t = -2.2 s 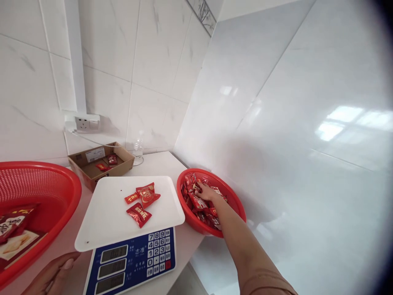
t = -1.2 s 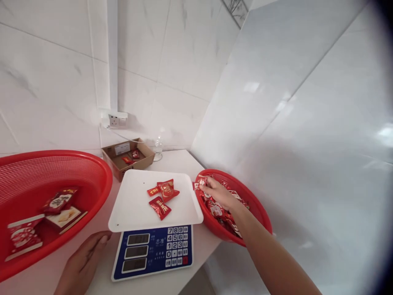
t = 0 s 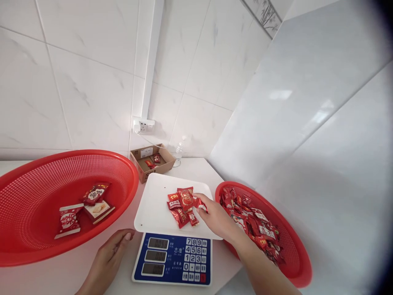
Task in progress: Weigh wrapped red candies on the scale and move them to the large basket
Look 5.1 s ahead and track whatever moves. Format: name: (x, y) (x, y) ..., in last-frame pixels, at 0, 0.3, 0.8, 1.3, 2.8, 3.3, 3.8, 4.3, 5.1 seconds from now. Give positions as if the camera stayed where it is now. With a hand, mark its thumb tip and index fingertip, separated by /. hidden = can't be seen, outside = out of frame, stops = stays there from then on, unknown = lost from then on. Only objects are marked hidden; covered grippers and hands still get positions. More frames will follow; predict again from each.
red candy with round white label: (199, 203) (199, 205) (200, 213) (197, 210) stops
small red and white candy: (193, 218) (193, 218) (193, 218) (193, 218) (192, 218) (201, 222) (263, 249) (207, 216) (206, 211)
right hand: (199, 208)/(191, 194) (198, 208)/(191, 192) (201, 218)/(193, 210) (222, 222)/(218, 212) (195, 225)/(195, 221) (210, 224)/(204, 220) (262, 232)/(256, 229) (205, 217)/(201, 203) (203, 213)/(200, 202)

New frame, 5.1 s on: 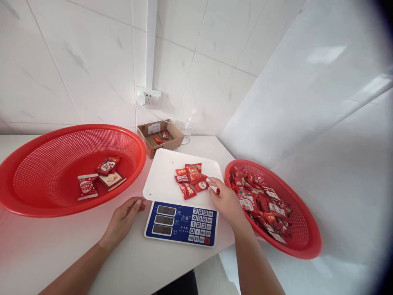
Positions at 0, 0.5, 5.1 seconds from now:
small red and white candy: (213, 186) (245, 201) hidden
left hand: (142, 200)/(144, 203) (142, 200)/(144, 203) (77, 139)/(72, 131)
right hand: (210, 188)/(208, 177) (242, 198)/(241, 195) (237, 199)/(234, 197)

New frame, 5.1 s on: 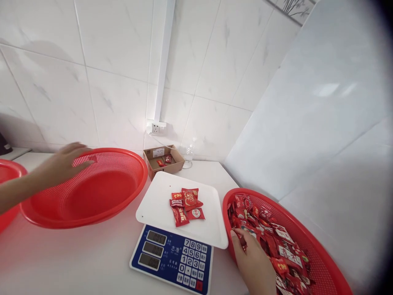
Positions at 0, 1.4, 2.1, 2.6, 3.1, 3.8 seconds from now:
small red candy with yellow lettering: (177, 196) (177, 196) (181, 192) hidden hidden (117, 178)
red candy packet with pale lettering: (181, 216) (181, 216) (183, 214) (184, 212) (168, 219) (175, 218)
red candy with round white label: (196, 213) (196, 213) (200, 201) (199, 200) (166, 199) (120, 197)
left hand: (94, 160)/(93, 153) (141, 169)/(144, 163) (201, 223)/(203, 202) (196, 205)/(194, 202) unknown

